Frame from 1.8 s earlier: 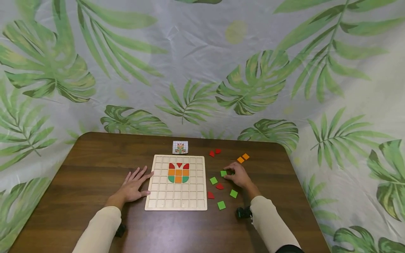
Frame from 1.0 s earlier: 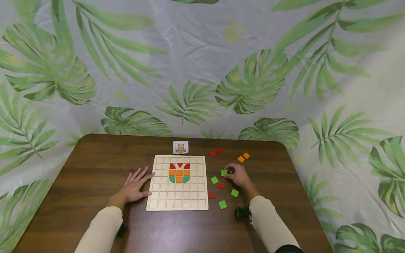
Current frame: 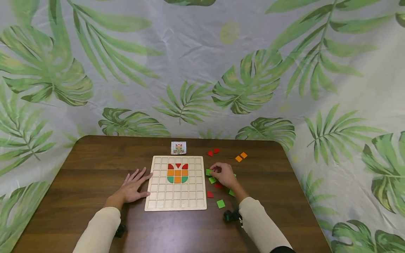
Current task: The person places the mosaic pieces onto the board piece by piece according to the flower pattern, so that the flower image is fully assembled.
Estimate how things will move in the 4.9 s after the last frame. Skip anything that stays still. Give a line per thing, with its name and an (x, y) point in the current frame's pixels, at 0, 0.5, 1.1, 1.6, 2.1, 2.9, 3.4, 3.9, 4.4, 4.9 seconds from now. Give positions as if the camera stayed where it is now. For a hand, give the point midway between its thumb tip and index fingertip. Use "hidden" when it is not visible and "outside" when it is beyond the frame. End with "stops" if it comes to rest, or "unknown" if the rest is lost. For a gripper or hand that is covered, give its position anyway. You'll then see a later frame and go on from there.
green square tile: (208, 172) (188, 180) (177, 185) stops
right hand: (212, 171) (193, 178) (182, 183) (182, 185) (181, 186) (182, 185) (204, 177) (213, 178) stops

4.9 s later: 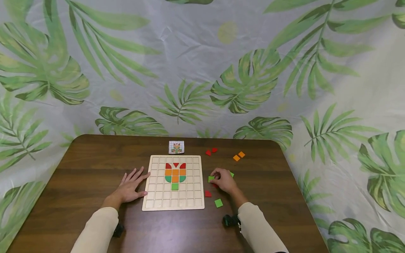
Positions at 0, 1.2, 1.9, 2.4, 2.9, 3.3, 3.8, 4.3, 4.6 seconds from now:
green square tile: (211, 179) (188, 182) (175, 190) (174, 195) stops
right hand: (213, 178) (192, 180) (180, 189) (179, 191) (178, 193) (181, 190) (202, 179) (226, 172) (230, 173)

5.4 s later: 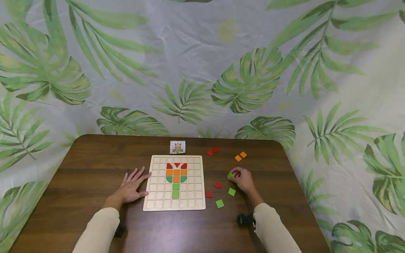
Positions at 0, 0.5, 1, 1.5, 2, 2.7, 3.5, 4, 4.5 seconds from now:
green square tile: (230, 176) (218, 177) (200, 182) (185, 187) (177, 193) (174, 200) stops
right hand: (232, 175) (221, 177) (204, 180) (189, 185) (182, 191) (178, 198) (178, 201) (178, 200) (190, 189)

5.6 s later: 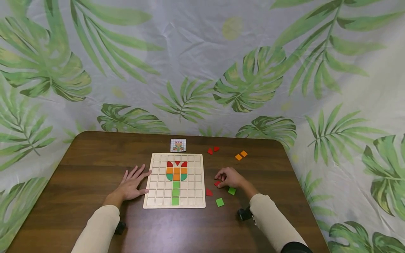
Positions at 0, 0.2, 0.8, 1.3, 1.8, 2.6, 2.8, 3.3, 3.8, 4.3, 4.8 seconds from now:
red quarter-circle tile: (217, 183) (217, 183) (217, 182) (216, 181) (211, 180) (191, 181) (188, 182) (186, 182) (184, 184) stops
right hand: (219, 182) (219, 183) (220, 182) (218, 181) (213, 178) (196, 179) (192, 180) (189, 181) (188, 182) stops

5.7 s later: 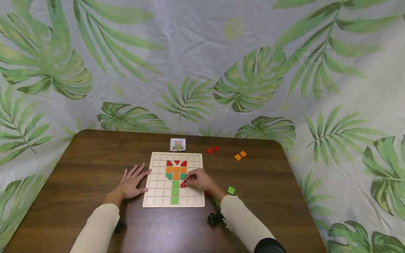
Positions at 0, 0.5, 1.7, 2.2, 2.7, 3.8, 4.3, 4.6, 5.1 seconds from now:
green square tile: (231, 190) hidden (230, 190) (230, 189) (229, 187) (203, 180) (193, 181) (191, 182) (191, 184)
right hand: (188, 182) (206, 179) (232, 189) (231, 189) (231, 187) (206, 179) (197, 179) (194, 180) (193, 181)

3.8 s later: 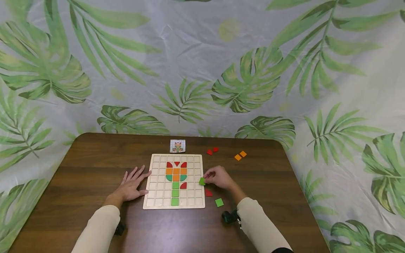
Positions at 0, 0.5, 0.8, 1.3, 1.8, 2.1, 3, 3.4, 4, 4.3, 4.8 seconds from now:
green square tile: (202, 181) (193, 183) stops
right hand: (206, 180) (197, 180) (194, 181) (193, 183) (193, 183) (193, 184) (210, 190) (210, 191) (210, 190) (211, 188) (210, 186)

